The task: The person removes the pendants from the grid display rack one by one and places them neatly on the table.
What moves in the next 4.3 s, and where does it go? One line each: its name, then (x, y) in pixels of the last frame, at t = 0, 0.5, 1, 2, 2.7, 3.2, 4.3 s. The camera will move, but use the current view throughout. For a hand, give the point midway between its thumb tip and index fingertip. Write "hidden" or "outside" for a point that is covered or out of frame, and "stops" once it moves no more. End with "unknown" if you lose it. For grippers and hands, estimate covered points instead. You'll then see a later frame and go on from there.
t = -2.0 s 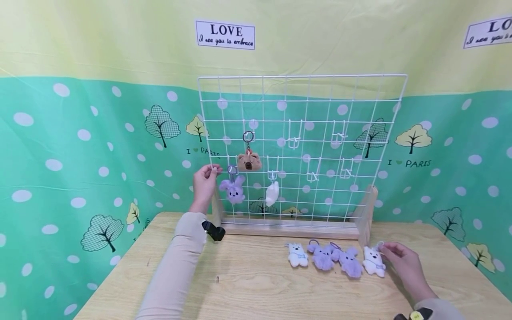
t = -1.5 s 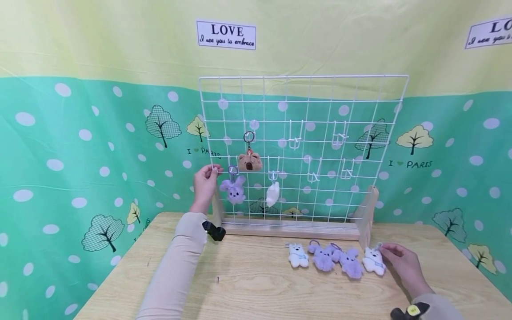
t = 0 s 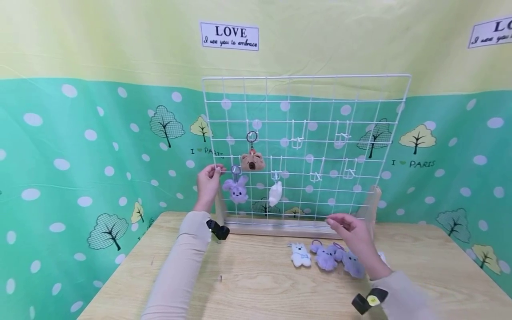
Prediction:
white plush bear keychain: (275, 194) (275, 194) (275, 194) (273, 195) (272, 195) (271, 197) (293, 219)
right hand: (327, 221) (296, 210) (284, 195) (273, 181) (271, 176) (272, 179) (292, 202)

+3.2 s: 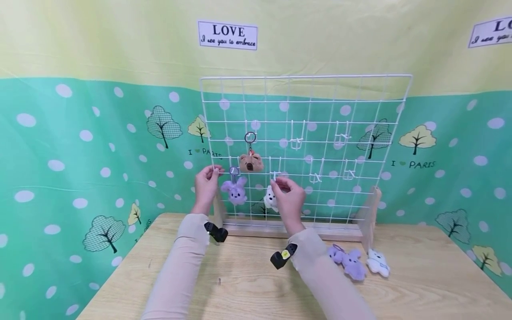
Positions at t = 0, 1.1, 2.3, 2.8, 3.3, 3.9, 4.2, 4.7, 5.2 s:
white plush bear keychain: (270, 198) (292, 221) (299, 292) (300, 295) (299, 290) (300, 290) (299, 289) (300, 287) (301, 285)
right hand: (270, 180) (292, 203) (299, 276) (298, 276) (299, 266) (298, 265) (296, 265) (293, 267) (291, 256)

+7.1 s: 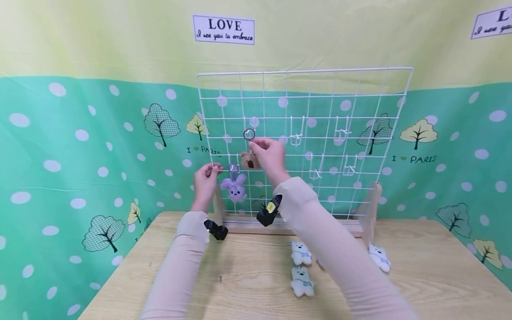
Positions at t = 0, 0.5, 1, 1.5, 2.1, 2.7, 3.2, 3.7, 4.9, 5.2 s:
brown plush capybara keychain: (250, 160) (247, 161) (245, 166) (249, 167) (280, 203) (310, 245) (324, 264) (330, 290) (326, 292) (326, 291)
right hand: (247, 142) (245, 138) (243, 138) (250, 138) (280, 172) (312, 216) (327, 242) (334, 265) (320, 269) (319, 270)

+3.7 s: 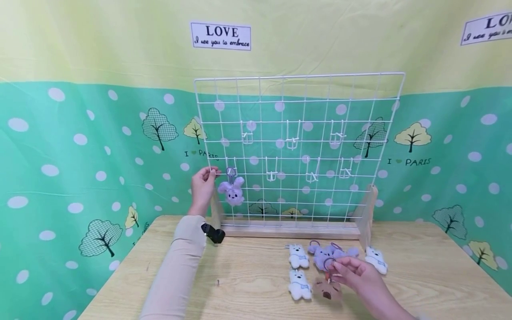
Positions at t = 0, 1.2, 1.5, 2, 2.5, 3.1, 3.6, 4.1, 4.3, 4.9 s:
right hand: (330, 267) (318, 271) (316, 272) (318, 271) (318, 261) (298, 230) (270, 209) (247, 190) (239, 184) (232, 176)

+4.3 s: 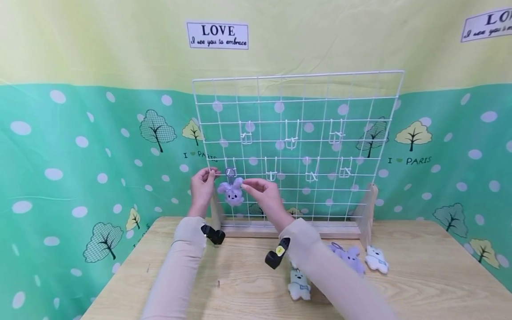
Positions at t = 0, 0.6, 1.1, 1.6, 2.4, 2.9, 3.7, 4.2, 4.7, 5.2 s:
purple plush bunny keychain: (232, 193) (231, 194) (231, 194) (230, 195) (230, 195) (229, 197) (277, 229) (316, 251) (337, 267) (356, 283)
right hand: (238, 185) (232, 177) (231, 172) (228, 174) (229, 175) (229, 175) (279, 206) (320, 229) (346, 246) (366, 262)

